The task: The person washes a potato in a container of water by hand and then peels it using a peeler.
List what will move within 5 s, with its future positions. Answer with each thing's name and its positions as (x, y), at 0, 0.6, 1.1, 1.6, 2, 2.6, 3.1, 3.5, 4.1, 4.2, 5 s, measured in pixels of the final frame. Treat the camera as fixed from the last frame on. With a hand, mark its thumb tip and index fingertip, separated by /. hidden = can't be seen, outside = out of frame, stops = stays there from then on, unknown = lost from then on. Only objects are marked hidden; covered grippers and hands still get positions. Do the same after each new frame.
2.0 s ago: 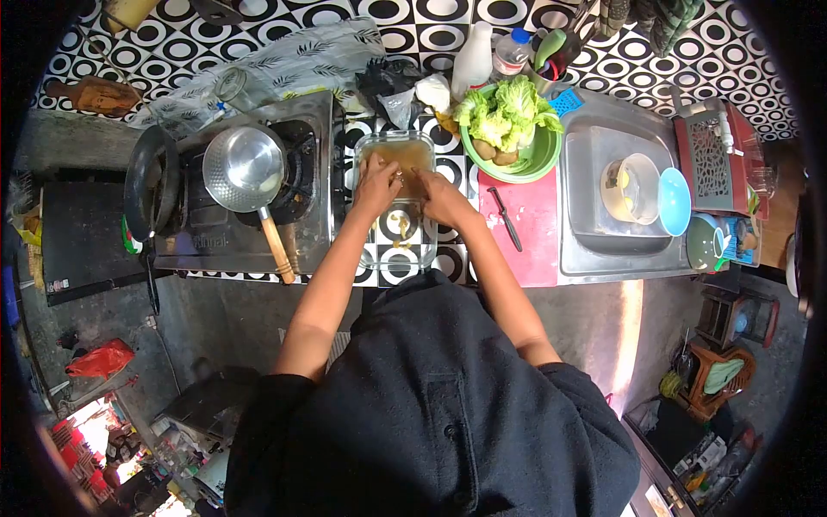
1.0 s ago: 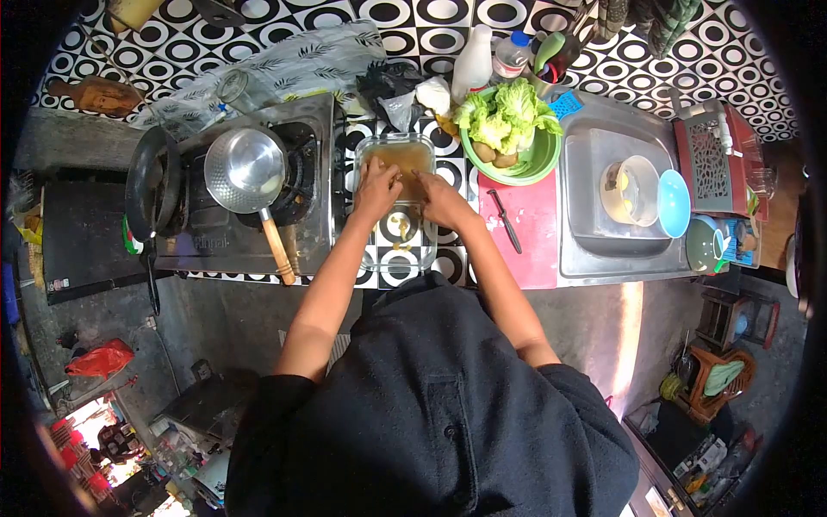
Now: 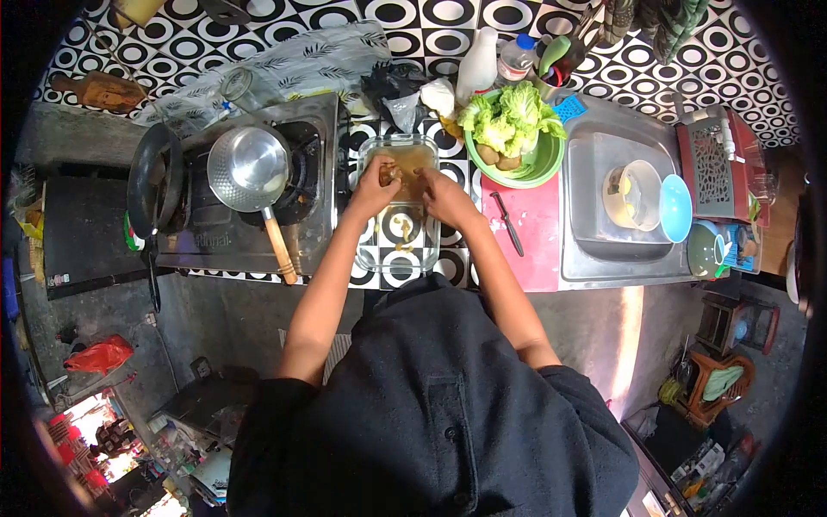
small brown potato: (389, 172) (387, 174) (394, 174) (390, 173) (390, 173) (393, 172) (397, 167) (396, 167) (377, 181) (374, 184) (372, 211)
left hand: (396, 181)/(390, 162) (399, 182)/(386, 159) (398, 184)/(393, 162) (391, 184)/(390, 162) (391, 183)/(389, 162) (395, 182)/(391, 159) (402, 176)/(399, 154) (401, 174)/(392, 152) (366, 168)/(377, 163) (361, 172)/(380, 168) (352, 200)/(376, 193)
right hand: (429, 193)/(419, 171) (482, 210)/(484, 201) (421, 202)/(412, 172) (411, 202)/(402, 169) (404, 193)/(401, 160) (416, 206)/(409, 163) (407, 192)/(413, 158) (418, 204)/(413, 160) (508, 222)/(519, 206) (503, 222)/(513, 206) (502, 221)/(505, 215)

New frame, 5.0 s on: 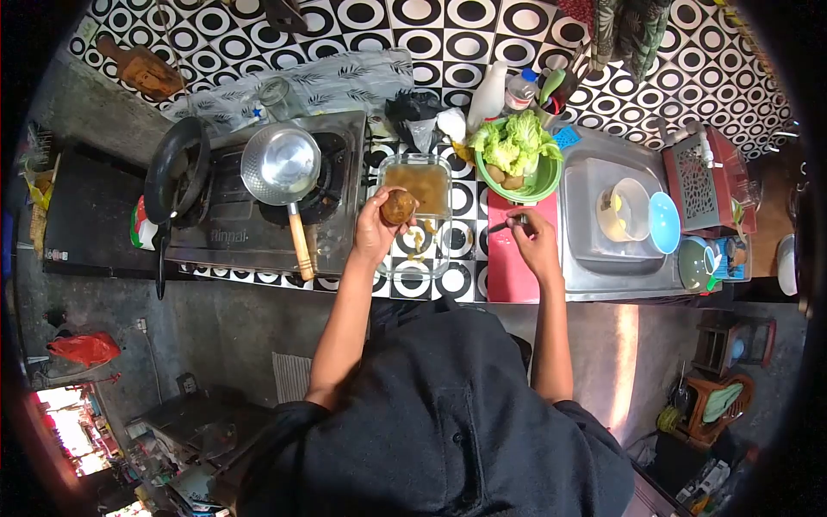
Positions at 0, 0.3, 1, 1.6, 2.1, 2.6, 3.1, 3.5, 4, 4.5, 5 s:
black vegetable peeler: (512, 224) (494, 212) (470, 207) (463, 200) (433, 190) (426, 194) (426, 190) (427, 188) (433, 185) (429, 186) (436, 185)
left hand: (382, 195)/(402, 192) (390, 201)/(402, 191) (387, 198)/(399, 187) (394, 198)/(410, 188) (398, 197)/(406, 185) (400, 198)/(399, 184) (403, 199)/(399, 184) (404, 197)/(400, 185) (403, 198)/(403, 184) (392, 195)/(402, 182) (401, 191)/(400, 182)
right hand: (510, 223)/(513, 218) (511, 224)/(511, 214) (477, 212)/(476, 200) (463, 188)/(462, 190) (442, 205)/(440, 189) (431, 207)/(435, 198) (429, 204)/(434, 193) (430, 202)/(435, 193) (436, 197)/(440, 190) (433, 197)/(436, 190) (440, 197)/(444, 189)

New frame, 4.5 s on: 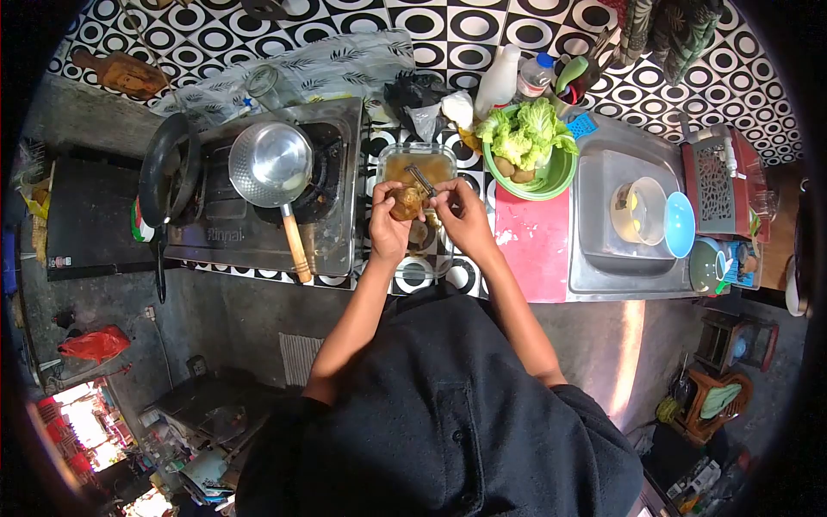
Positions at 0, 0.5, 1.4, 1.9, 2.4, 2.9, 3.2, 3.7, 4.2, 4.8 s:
small brown potato: (407, 203) (409, 197) (405, 183) stops
black vegetable peeler: (430, 189) (438, 185) (457, 197) (445, 186) (424, 182) (420, 182) stops
left hand: (389, 199)/(400, 183) (400, 192)/(400, 180) (411, 187)/(406, 169) (406, 182)/(404, 166) (407, 191)/(404, 168) (407, 191)/(400, 169) (406, 189)/(397, 168) stops
right hand: (435, 200)/(438, 191) (442, 198)/(447, 189) (462, 206)/(466, 195) (444, 199)/(451, 180) (425, 193)/(431, 178) (420, 193)/(426, 179) stops

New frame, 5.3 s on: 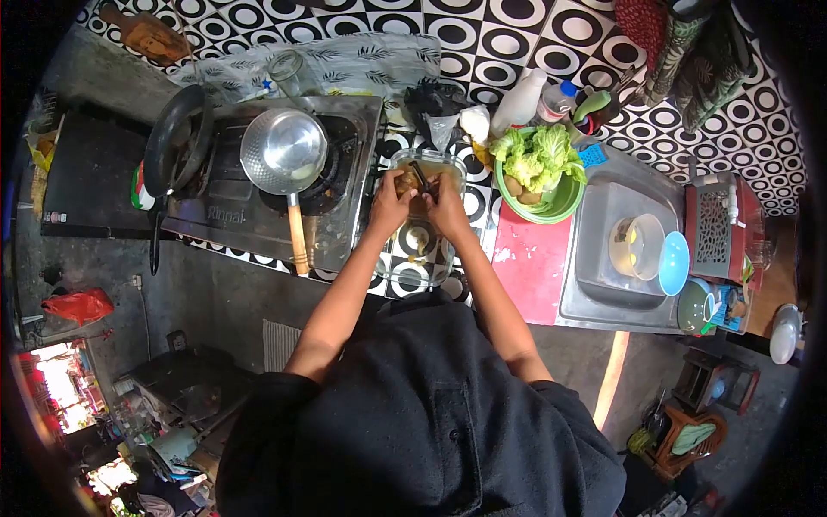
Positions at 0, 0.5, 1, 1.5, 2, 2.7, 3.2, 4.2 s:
small brown potato: (406, 184) (407, 189) (409, 192) (414, 193) (418, 193) (417, 194) (420, 193) (402, 193)
black vegetable peeler: (425, 184) (435, 189) (439, 194) (435, 189) (438, 189) (437, 187) (436, 185) (431, 184)
right hand: (428, 195)/(435, 180) (433, 199)/(441, 181) (443, 205)/(446, 188) (444, 200)/(444, 188) (443, 196)/(443, 186) (443, 194)/(444, 184) (443, 193)/(443, 183) (437, 197)/(436, 175)

